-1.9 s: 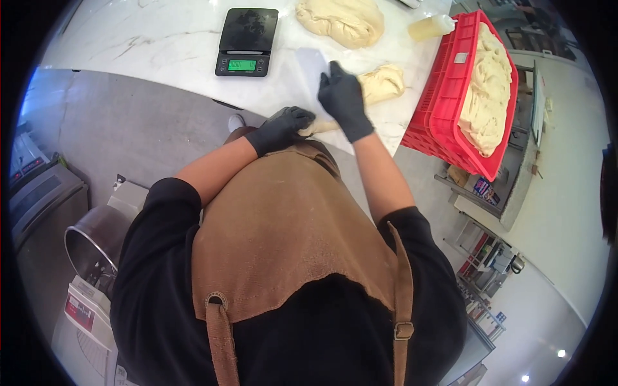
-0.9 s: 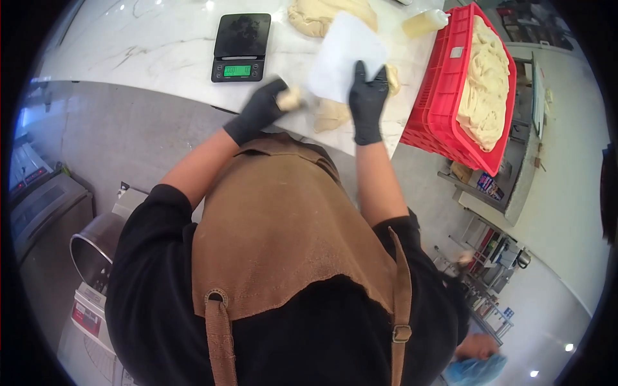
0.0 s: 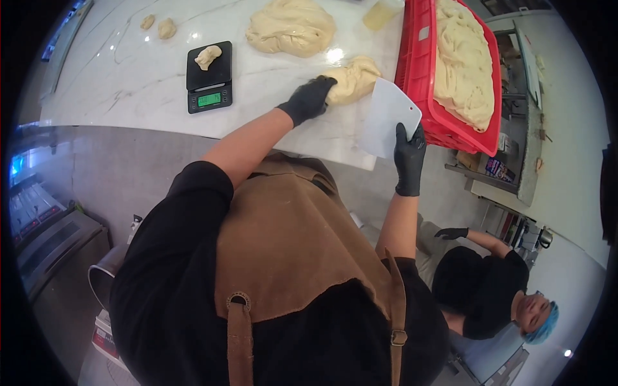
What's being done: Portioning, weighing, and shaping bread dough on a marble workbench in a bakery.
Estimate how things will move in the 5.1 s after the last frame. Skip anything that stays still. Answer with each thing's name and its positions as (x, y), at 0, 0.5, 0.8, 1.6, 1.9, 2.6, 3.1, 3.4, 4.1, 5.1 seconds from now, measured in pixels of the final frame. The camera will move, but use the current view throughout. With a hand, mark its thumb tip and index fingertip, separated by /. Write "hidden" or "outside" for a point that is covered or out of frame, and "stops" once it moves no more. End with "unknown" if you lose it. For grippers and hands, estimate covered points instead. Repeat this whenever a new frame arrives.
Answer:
white plastic dough scraper: (390, 118) (364, 108) (306, 96) (319, 109) (359, 87) (358, 87) (348, 62) (395, 109) (268, 119) (328, 104)
thick dough log: (348, 82) (304, 50) stops
thin dough strip: hidden hidden hidden hidden (327, 106) (326, 107) (313, 106) (331, 95) (311, 92) (292, 96)
small dough piece: (208, 57) (208, 57) (208, 57) (208, 57) (208, 57) (208, 57) (208, 57) (208, 57) (252, 126) (206, 64)
left hand: (323, 102)/(332, 82) (283, 125)/(271, 95) (265, 118)/(265, 100) (311, 140)/(314, 116) (311, 129)/(308, 114) (293, 142)/(291, 125) (285, 129)/(276, 125) (326, 109)/(311, 97) (254, 137)/(256, 120) (283, 113)/(283, 98)
right hand: (398, 126)/(403, 116) (363, 112)/(355, 107) (328, 94)/(320, 93) (347, 110)/(332, 102) (383, 83)/(373, 80) (381, 85)/(373, 81) (358, 73)/(363, 70) (404, 114)/(410, 101) (279, 132)/(284, 120) (333, 106)/(342, 97)

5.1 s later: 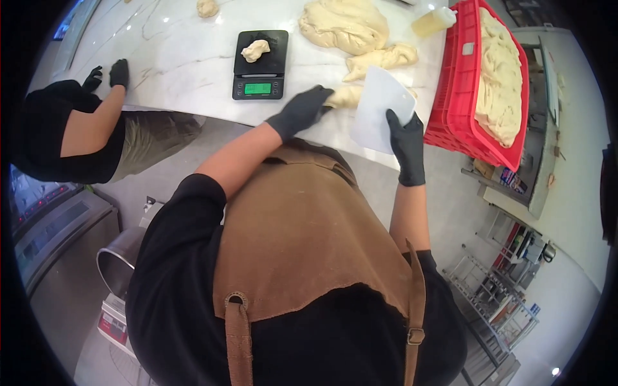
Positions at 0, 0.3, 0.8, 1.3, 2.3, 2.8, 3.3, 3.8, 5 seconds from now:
white plastic dough scraper: (382, 109) (403, 110) (341, 112) (302, 89) (379, 91) (326, 114) (319, 105) (353, 79) (315, 69)
thin dough strip: (348, 96) (360, 96) (374, 96) (374, 96) (343, 94) (366, 94) (366, 94) (366, 94) (379, 97)
small dough piece: (255, 50) (255, 50) (292, 85) (281, 74) (261, 54) stops
left hand: (333, 111)/(334, 96) (335, 115)/(347, 105) (287, 92)/(291, 72) (302, 126)/(303, 111) (327, 106)/(321, 99) (309, 116)/(309, 105) (303, 115)/(304, 109) (262, 55)/(260, 48) (322, 125)/(316, 113)
right hand: (389, 113)/(395, 104) (411, 115)/(414, 107) (349, 120)/(354, 106) (307, 106)/(312, 96) (386, 91)/(390, 85) (330, 112)/(338, 103) (326, 100)/(331, 90) (355, 73)/(365, 64) (320, 54)/(325, 48)

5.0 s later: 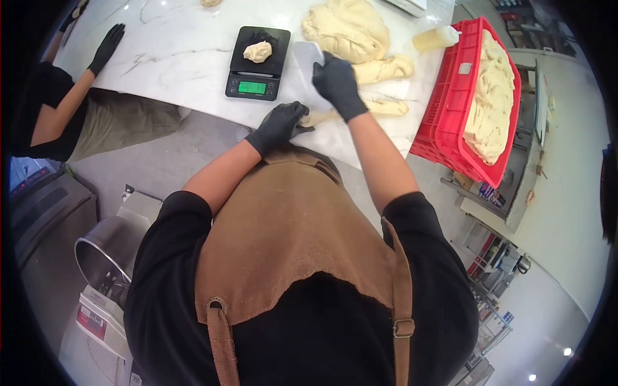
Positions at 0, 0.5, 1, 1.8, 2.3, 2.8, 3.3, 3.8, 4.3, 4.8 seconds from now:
white plastic dough scraper: (310, 72) (307, 90) (358, 86) (338, 69) (315, 68) (317, 68) (326, 85) (326, 125) (355, 95) (323, 133)
thin dough strip: (372, 108) (378, 106) (378, 106) (354, 112) (367, 108) (370, 108) (362, 114) stops
small dough piece: (257, 51) (257, 51) (258, 51) (217, 20) stops
small dough piece: hidden (303, 121) (262, 31) (262, 31) (262, 31) (262, 31) (262, 31) (287, 28) (280, 50) (300, 97)
small dough piece: hidden hidden hidden hidden hidden (305, 133) (299, 107) (283, 57) (270, 69) (259, 51)
left hand: (310, 129)/(305, 117) (312, 131)/(299, 118) (257, 49)/(248, 32) (308, 124)/(317, 111) (303, 136)/(307, 126) (306, 142)/(301, 131) (303, 119)/(297, 105) (296, 48)/(289, 34) (281, 74)/(278, 63) (301, 103)/(303, 90)
right hand: (317, 58)/(323, 52) (319, 84)/(326, 76) (371, 85)/(373, 79) (345, 55)/(352, 52) (319, 66)/(326, 63) (318, 76)/(324, 71) (335, 84)/(341, 79) (336, 121)/(341, 114) (364, 89)/(369, 85) (334, 132)/(338, 123)

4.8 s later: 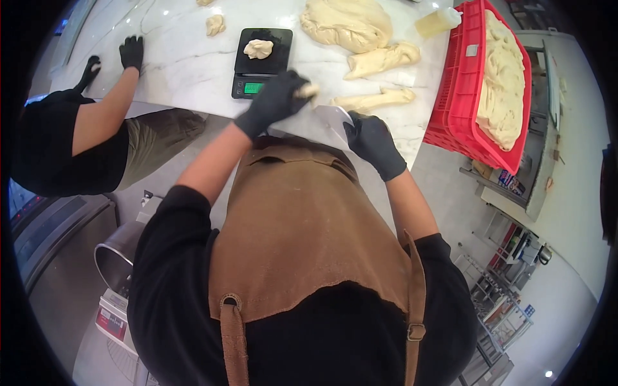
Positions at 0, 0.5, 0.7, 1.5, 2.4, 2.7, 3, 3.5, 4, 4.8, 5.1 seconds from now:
white plastic dough scraper: (333, 125) (365, 98) (354, 106) (374, 75) (318, 77) (322, 85) (329, 80) (363, 89) (357, 124) (376, 101) (365, 110)
thin dough strip: (373, 99) (373, 99) (373, 99) (373, 99) (391, 103) (384, 108) (399, 104) stops
small dough piece: (258, 48) (258, 48) (262, 50) (256, 51) (256, 51) (256, 51) (256, 51) (259, 52) (331, 129) (273, 69) (262, 71)
small dough piece: hidden hidden hidden hidden hidden hidden (318, 128) (278, 35) (278, 35) (278, 35) (291, 31)
left hand: (308, 97)/(310, 84) (267, 11)/outside (261, 48)/(266, 29) (295, 69)/(293, 51) (327, 137)/(326, 126) (323, 138)/(322, 128) (318, 135)/(310, 129) (265, 53)/(255, 32) (330, 140)/(333, 126) (284, 71)/(276, 59) (293, 44)/(292, 32)
right hand: (344, 123)/(348, 115) (371, 92)/(374, 88) (362, 100)/(368, 92) (380, 67)/(384, 62) (325, 65)/(329, 61) (325, 69)/(329, 68) (334, 78)/(338, 74) (369, 84)/(373, 78) (366, 117)/(367, 113) (388, 101)/(389, 94) (374, 107)/(378, 102)

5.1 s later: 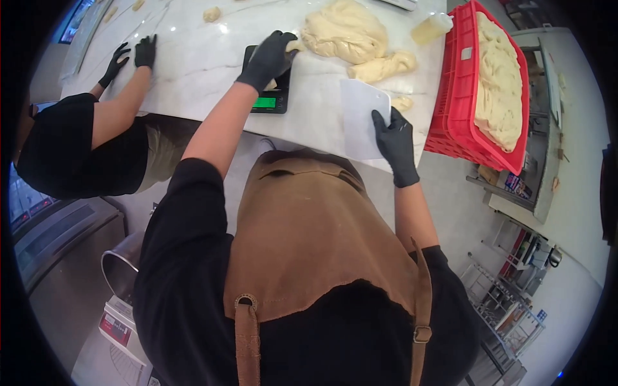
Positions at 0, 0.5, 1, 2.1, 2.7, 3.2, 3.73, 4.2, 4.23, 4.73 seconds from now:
white plastic dough scraper: (365, 118) (327, 119) (362, 102) (359, 109) (324, 126) (341, 92) (383, 115) (390, 119) (390, 121) (333, 110)
small dough piece: (270, 84) (270, 84) (262, 79) (256, 74) (256, 74) (225, 49) (179, 18) (221, 10) (233, 12) (233, 12)
small dough piece: (293, 45) (319, 118) (268, 55) (268, 53) (310, 116) (286, 59) (268, 57) (268, 57) (268, 57) (309, 94)
left hand: (295, 58)/(294, 46) (324, 125)/(321, 111) (270, 77)/(261, 55) (267, 58)/(262, 45) (315, 123)/(313, 108) (290, 68)/(287, 51) (196, 23)/(191, 13) (226, 11)/(217, 1) (243, 26)/(234, 11) (309, 98)/(312, 91)
right hand: (374, 114)/(377, 109) (336, 115)/(341, 113) (367, 90)/(374, 86) (367, 100)/(372, 95) (337, 125)/(341, 122) (348, 81)/(355, 78) (397, 111)/(399, 106) (406, 117)/(408, 111) (405, 119)/(408, 113) (339, 100)/(346, 101)

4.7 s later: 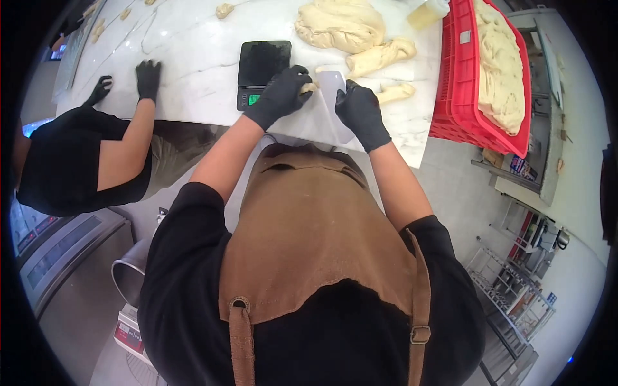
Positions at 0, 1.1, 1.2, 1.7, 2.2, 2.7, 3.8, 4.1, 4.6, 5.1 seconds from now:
white plastic dough scraper: (334, 102) (420, 125) (420, 125) (425, 122) (412, 106) (410, 91) (330, 73) (324, 86) (324, 93) (436, 77)
thin dough strip: (392, 94) (392, 94) (391, 100) (386, 98) (371, 99) (363, 108) (360, 116) (387, 100) (389, 106) (389, 106)
small dough piece: (308, 88) (266, 59) (266, 59) (266, 59) (226, 4) (227, 9) hidden hidden hidden hidden
small dough piece: hidden hidden hidden hidden hidden hidden hidden (330, 137) (326, 138) (281, 58)
left hand: (308, 91)/(311, 84) (341, 105)/(352, 90) (347, 109)/(355, 92) (349, 106)/(362, 94) (245, 18)/(226, 8) (342, 117)/(343, 106) (328, 139)/(332, 129) (330, 139)/(329, 133) (325, 140)/(322, 132) (326, 83)/(298, 48)
right hand: (339, 91)/(346, 92) (440, 127)/(437, 120) (440, 128)/(438, 120) (447, 126)/(445, 116) (428, 106)/(425, 101) (421, 97)/(420, 85) (330, 69)/(340, 67) (330, 77)/(340, 73) (333, 87)/(339, 85) (449, 83)/(451, 76)

